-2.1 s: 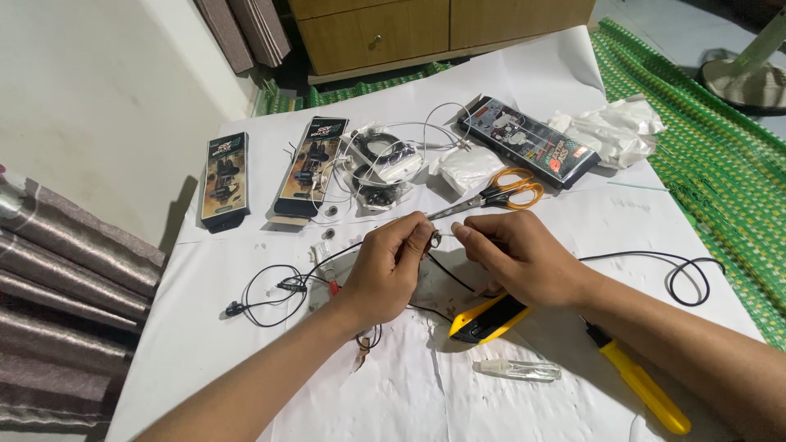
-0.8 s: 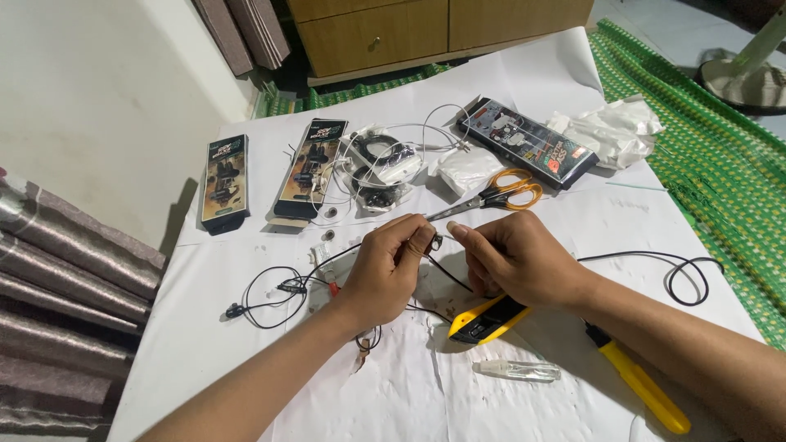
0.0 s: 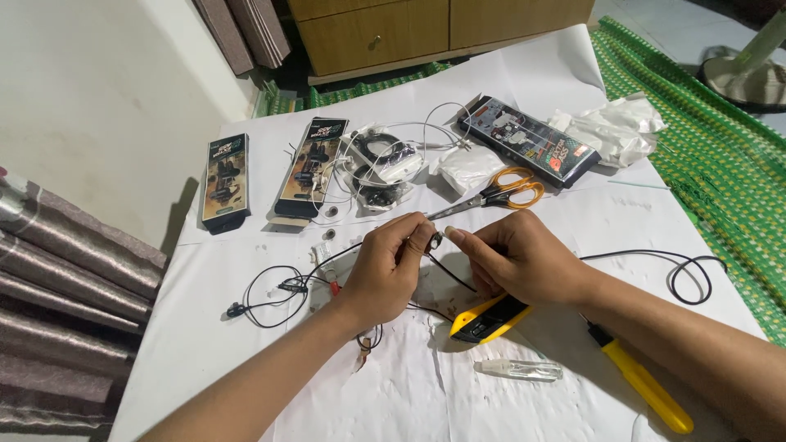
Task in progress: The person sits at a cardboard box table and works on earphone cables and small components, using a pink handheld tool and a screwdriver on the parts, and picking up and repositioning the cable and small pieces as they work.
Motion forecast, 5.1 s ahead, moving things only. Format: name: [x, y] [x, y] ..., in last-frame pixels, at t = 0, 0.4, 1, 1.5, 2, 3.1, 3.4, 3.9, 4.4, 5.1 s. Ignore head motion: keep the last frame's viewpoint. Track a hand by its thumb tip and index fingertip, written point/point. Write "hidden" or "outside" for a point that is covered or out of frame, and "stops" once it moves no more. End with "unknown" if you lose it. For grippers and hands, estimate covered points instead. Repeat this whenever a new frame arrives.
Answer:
right hand: [454, 237]/[492, 292] [454, 239]/[487, 289] [466, 228]/[471, 272] [456, 252]/[461, 270] [458, 250]/[465, 255] [467, 230]/[464, 252] [466, 231]/[474, 260] [460, 235]/[494, 285] [460, 237]/[498, 286] [466, 232]/[477, 263]

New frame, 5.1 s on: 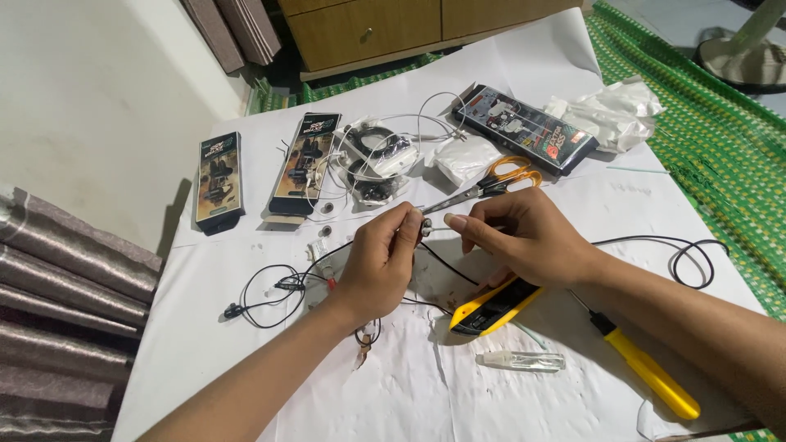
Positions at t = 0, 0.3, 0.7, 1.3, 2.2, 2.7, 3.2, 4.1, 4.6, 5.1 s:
right hand: [460, 224]/[472, 256] [459, 235]/[461, 246] [460, 236]/[456, 232] [461, 232]/[455, 223] [460, 228]/[456, 222] [464, 241]/[457, 226] [459, 244]/[451, 236] [454, 241]/[446, 242] [458, 243]/[457, 250] [466, 240]/[466, 257]

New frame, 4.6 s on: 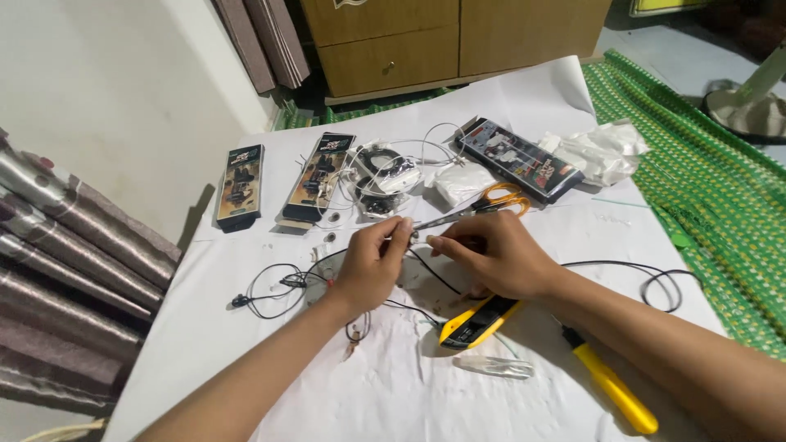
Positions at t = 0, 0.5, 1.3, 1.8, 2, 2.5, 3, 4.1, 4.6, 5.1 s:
black wired earphones: [411, 239] [418, 242] [406, 247] [401, 247] [400, 248] [411, 251] [417, 243] [416, 262] [400, 255] [395, 247]
yellow and black utility knife: [484, 319] [484, 319] [484, 319] [484, 319] [484, 319] [484, 319] [484, 319] [484, 319] [484, 319] [505, 334]
thin green stick: [422, 243] [428, 253] [415, 256] [409, 247] [414, 247] [421, 249] [430, 238] [428, 244] [471, 226] [469, 249]
left hand: [408, 222]/[404, 259] [413, 225]/[415, 259] [400, 230]/[404, 260] [392, 229]/[402, 259] [393, 231]/[402, 258] [403, 232]/[408, 261] [412, 224]/[416, 253] [415, 235]/[412, 277] [392, 223]/[395, 271] [387, 235]/[394, 253]
right hand: [439, 252]/[439, 260] [445, 249]/[446, 265] [432, 251]/[438, 259] [425, 240]/[434, 246] [431, 239]/[435, 246] [433, 245]/[433, 246] [441, 247]/[437, 245] [446, 238]/[439, 236] [480, 217]/[477, 212] [514, 379]/[490, 331]

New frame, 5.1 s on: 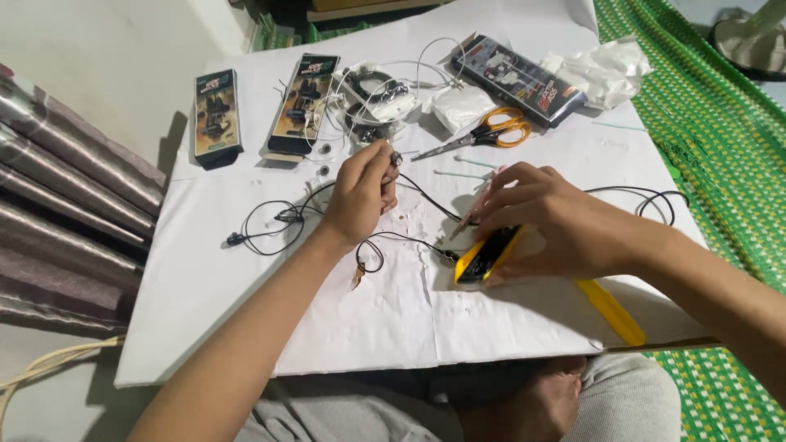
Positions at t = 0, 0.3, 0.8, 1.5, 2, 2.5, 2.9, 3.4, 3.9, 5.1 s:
black wired earphones: [397, 163] [398, 165] [407, 177] [407, 189] [415, 185] [414, 184] [428, 186] [430, 193] [431, 191] [426, 204]
yellow and black utility knife: [495, 249] [523, 172] [533, 148] stops
pink pen-shaped tool: [473, 211] [473, 211] [473, 211] [456, 186] [466, 185] [492, 175] [492, 182] [494, 187] [498, 187] [489, 175]
left hand: [389, 151]/[395, 169] [391, 152]/[397, 173] [399, 154]/[396, 193] [405, 159]/[400, 199] [410, 160]/[402, 202] [409, 163]/[401, 196] [422, 176]/[419, 200] [425, 182]/[427, 204] [428, 190]/[417, 198] [426, 163]/[425, 174]
right hand: [499, 285]/[481, 243] [508, 195]/[502, 167] [485, 213]/[479, 183] [447, 192]/[444, 183] [454, 190]/[450, 182] [475, 178]/[474, 172] [471, 187]/[466, 178] [469, 191]/[466, 189] [471, 191]/[473, 192] [467, 179]/[466, 172]

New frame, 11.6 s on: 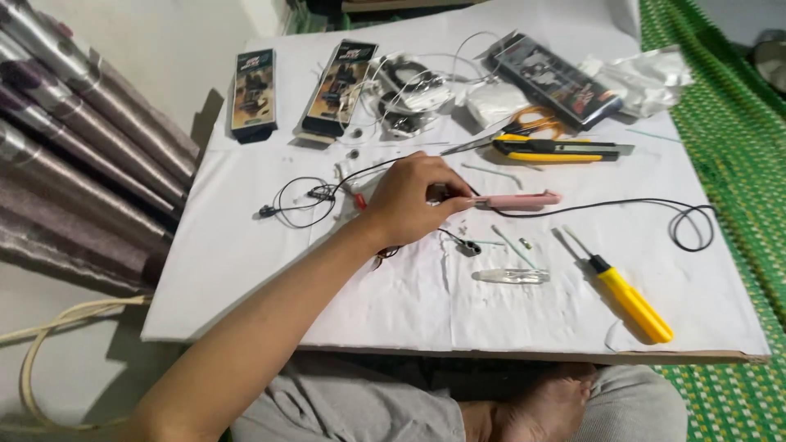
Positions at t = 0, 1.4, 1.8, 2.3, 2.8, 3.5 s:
black wired earphones: [436, 194] [436, 194] [474, 192] [462, 181] [454, 163] [456, 171]
small clear plastic bottle: [512, 276] [512, 276] [512, 276] [501, 214] [488, 150] [483, 165]
left hand: [466, 209]/[468, 198] [497, 240]/[491, 194] [482, 200]/[478, 191] [464, 192]/[467, 174] [450, 166]/[458, 152] [470, 165]/[465, 159]
right hand: [671, 287]/[694, 281] [533, 163]/[527, 179] [538, 169]/[544, 184] [519, 278]/[509, 224] [499, 157]/[489, 133] [487, 183]/[477, 156]

